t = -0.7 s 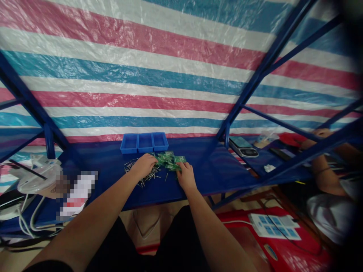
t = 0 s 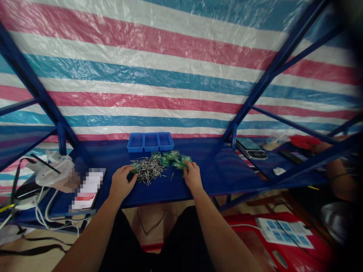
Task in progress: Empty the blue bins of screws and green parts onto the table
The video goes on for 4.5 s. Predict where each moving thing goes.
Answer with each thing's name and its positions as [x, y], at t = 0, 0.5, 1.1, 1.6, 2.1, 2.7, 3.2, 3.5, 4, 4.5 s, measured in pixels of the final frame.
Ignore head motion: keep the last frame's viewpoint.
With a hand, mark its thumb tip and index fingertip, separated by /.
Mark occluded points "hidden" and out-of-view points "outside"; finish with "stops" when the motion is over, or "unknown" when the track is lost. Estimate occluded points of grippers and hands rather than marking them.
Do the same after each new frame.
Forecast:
pile of green bagged parts: [172, 160] [168, 157] [162, 161] [159, 159] [157, 160] [153, 161] [154, 164] [154, 164] [155, 165] [152, 165]
left hand: [136, 173]/[136, 168] [149, 179]/[145, 164] [150, 177]/[146, 161] [150, 176]/[147, 162] [150, 177]/[146, 162] [148, 176]/[148, 163] [150, 176]/[150, 163] [149, 176]/[148, 162] [152, 178]/[148, 162] [159, 184]/[165, 178]
right hand: [186, 167]/[183, 162] [180, 159]/[177, 154] [153, 167]/[153, 157] [180, 172]/[184, 162] [184, 162]/[182, 160] [149, 179]/[148, 164] [155, 183]/[161, 160] [150, 182]/[156, 159] [171, 161]/[175, 151] [177, 160]/[175, 156]

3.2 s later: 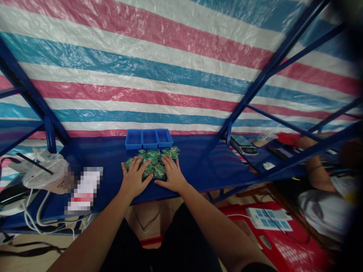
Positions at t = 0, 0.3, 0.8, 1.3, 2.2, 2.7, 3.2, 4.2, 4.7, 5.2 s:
pile of metal screws: [148, 172] [148, 171] [149, 171] [148, 171] [142, 175] stops
left hand: [151, 174]/[150, 160] [150, 173]/[148, 159] [153, 175]/[148, 159] [161, 182]/[166, 176] [169, 190]/[175, 187] [167, 186]/[168, 175] [165, 184]/[166, 175] unknown
right hand: [156, 181]/[162, 158] [151, 180]/[156, 157] [171, 158]/[174, 148] [177, 157]/[175, 153] [161, 172]/[160, 162] [177, 168]/[175, 163] [172, 173]/[171, 165] [177, 171]/[177, 169] stops

